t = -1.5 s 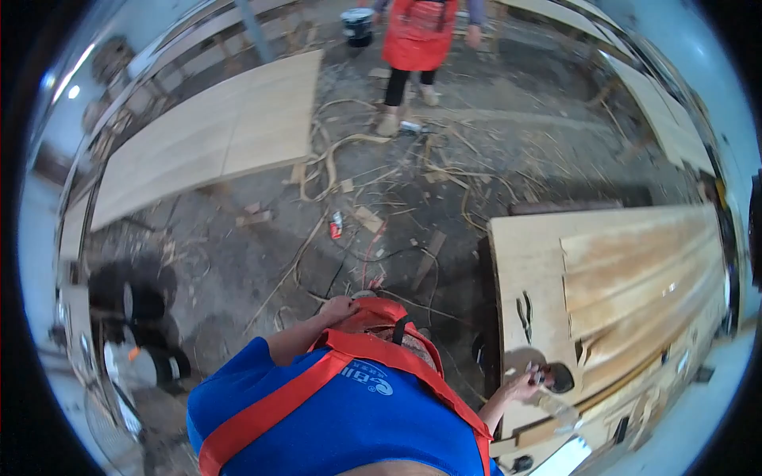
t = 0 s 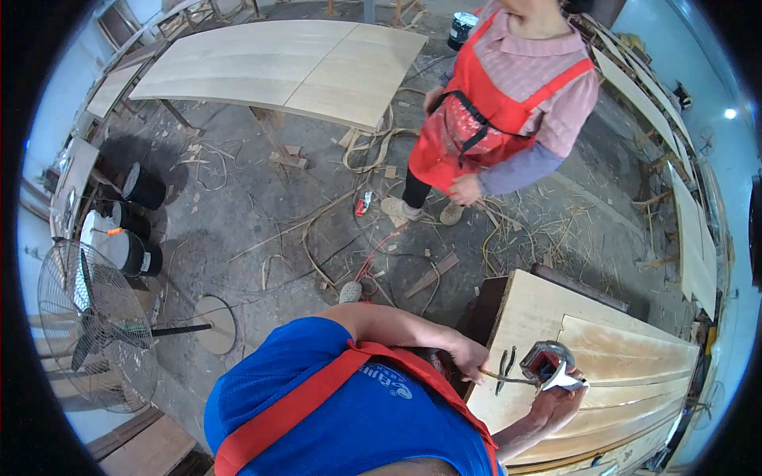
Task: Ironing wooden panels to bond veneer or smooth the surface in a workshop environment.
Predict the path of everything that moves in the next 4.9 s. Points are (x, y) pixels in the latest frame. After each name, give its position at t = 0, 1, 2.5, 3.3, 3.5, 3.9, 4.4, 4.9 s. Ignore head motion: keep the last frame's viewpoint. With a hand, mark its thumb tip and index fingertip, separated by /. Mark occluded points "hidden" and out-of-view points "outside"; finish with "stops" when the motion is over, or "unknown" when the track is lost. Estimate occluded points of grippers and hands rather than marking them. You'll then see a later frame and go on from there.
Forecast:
red and white electric iron: (551, 368) (533, 329) (372, 144) (354, 131) (356, 131) (342, 123) (367, 135) (336, 126)
left hand: (479, 386)/(468, 375) (339, 316)/(337, 314) (260, 164)/(258, 157) (257, 115)/(259, 118) (265, 118)/(267, 123) (279, 115)/(280, 119) (282, 113)/(284, 115) (285, 107)/(287, 106)
right hand: (587, 385)/(580, 375) (571, 323)/(562, 322) (377, 123)/(375, 140) (360, 116)/(360, 133) (363, 116)/(360, 131) (341, 115)/(348, 128) (370, 125)/(373, 140) (331, 120)/(341, 134)

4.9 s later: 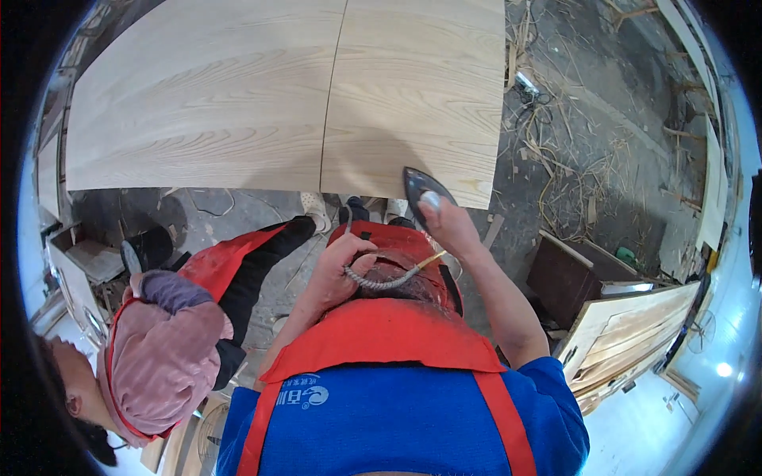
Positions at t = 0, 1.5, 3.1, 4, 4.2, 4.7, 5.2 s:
red and white electric iron: (431, 203) (496, 222) (365, 185) (420, 175) (387, 158) (365, 144) (470, 165)
left hand: (373, 259)/(371, 250) (475, 303)/(467, 289) (368, 273)/(358, 266) (355, 267)/(348, 261) (365, 272)/(364, 266) (353, 262)/(346, 252) (330, 248)/(324, 238)
right hand: (426, 204)/(438, 210) (503, 214)/(501, 225) (360, 191)/(380, 194) (418, 160)/(424, 176) (382, 146)/(396, 165) (351, 134)/(370, 152) (488, 145)/(473, 173)

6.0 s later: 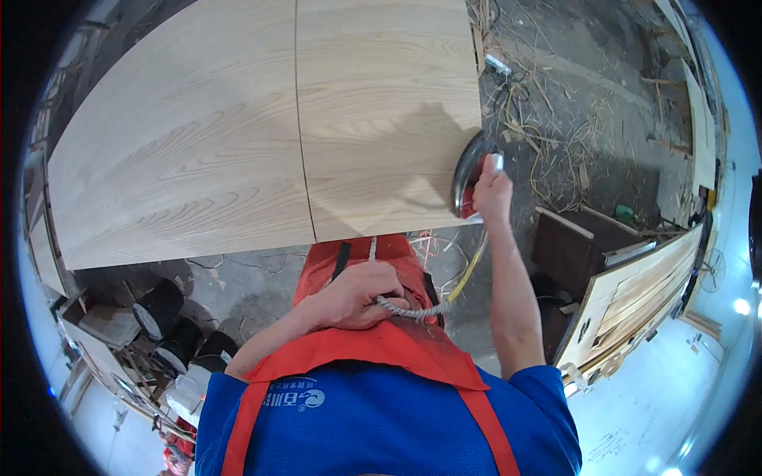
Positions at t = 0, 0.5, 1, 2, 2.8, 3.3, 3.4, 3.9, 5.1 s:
red and white electric iron: (476, 177) (463, 169) (362, 141) (372, 137) (349, 148) (470, 158) (476, 167) (451, 178) (440, 183)
left hand: (402, 306)/(396, 300) (383, 303)/(377, 297) (385, 295)/(378, 288) (345, 272)/(345, 270) (377, 258)/(377, 259) (376, 261)/(376, 259) (375, 262)/(376, 259) (378, 276)/(380, 268) (383, 282)/(369, 276)
right hand: (480, 159)/(477, 182) (463, 157)/(469, 174) (359, 134)/(379, 147) (373, 120)/(384, 131) (335, 141)/(357, 151) (480, 134)/(473, 157) (491, 143)/(481, 168) (465, 163)/(458, 184) (452, 165)/(449, 186)

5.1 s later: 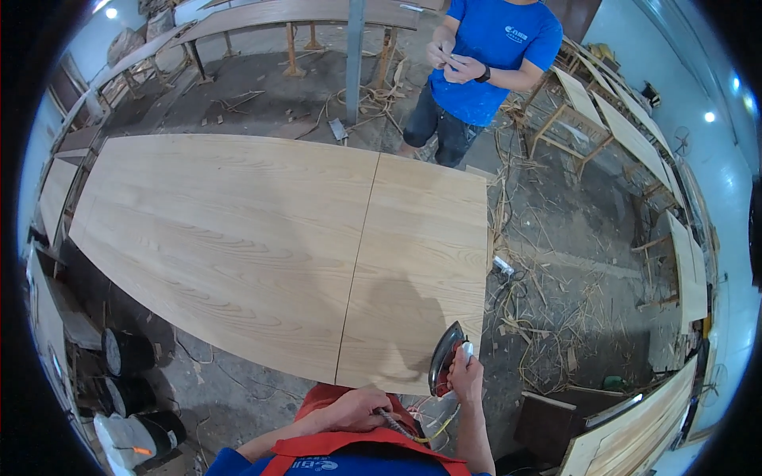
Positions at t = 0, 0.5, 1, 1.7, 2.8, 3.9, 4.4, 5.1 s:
red and white electric iron: (449, 361) (454, 365) (448, 356) (455, 363) (369, 315) (380, 281) (376, 281) (413, 280)
left hand: (395, 420)/(384, 414) (389, 419)/(390, 413) (389, 415)/(388, 408) (415, 424)/(410, 420) (365, 391)/(365, 380) (353, 332)/(354, 306) (348, 331)/(349, 306) (346, 326)/(350, 305)
right hand: (460, 349)/(454, 364) (466, 352)/(460, 365) (459, 342)/(453, 357) (463, 342)/(456, 358) (366, 314)/(378, 322) (373, 275)/(388, 285) (374, 277)/(389, 288) (415, 267)/(422, 281)

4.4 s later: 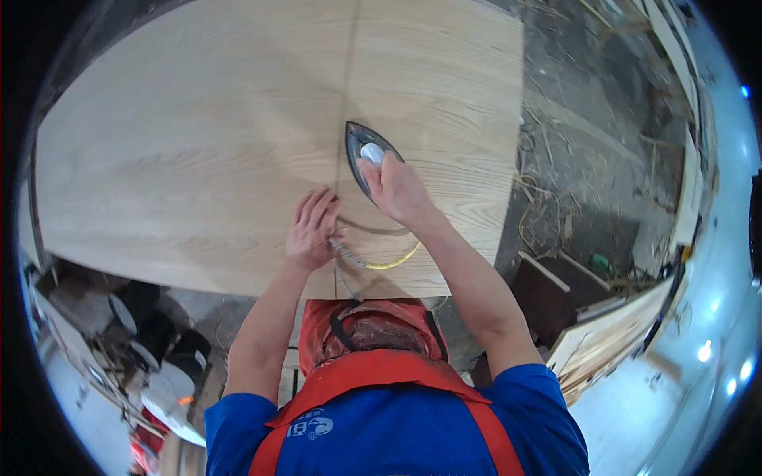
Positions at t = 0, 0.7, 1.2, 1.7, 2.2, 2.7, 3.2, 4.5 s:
red and white electric iron: (374, 164) (425, 158) (453, 126) (385, 99) (485, 121) (436, 113) (516, 109) (399, 13)
left hand: (343, 231)/(340, 201) (339, 225)/(341, 199) (361, 240)/(356, 193) (351, 135)/(317, 95) (337, 138)/(311, 96) (336, 138)/(312, 95) (342, 139)/(316, 95) (346, 140)/(314, 97)
right hand: (371, 162)/(392, 172) (429, 143)/(436, 158) (457, 102)/(459, 124) (375, 79)/(394, 98) (492, 98)/(493, 117) (437, 95)/(442, 115) (528, 85)/(521, 108) outside/(407, 7)

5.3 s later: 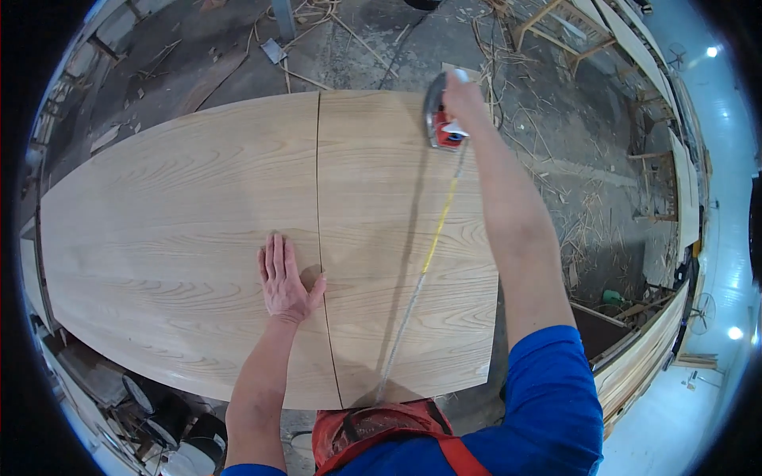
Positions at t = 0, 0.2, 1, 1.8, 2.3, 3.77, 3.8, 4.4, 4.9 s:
red and white electric iron: (445, 112) (486, 127) (506, 318) (468, 416) (410, 466) (308, 351) (327, 349) (252, 344) (165, 341)
right hand: (447, 74)/(447, 100) (497, 91)/(490, 121) (531, 295)/(520, 313) (494, 413)/(479, 419) (450, 473)/(430, 472) (289, 336)/(302, 333) (307, 331)/(318, 335) (239, 328)/(255, 334) (157, 347)/(174, 345)

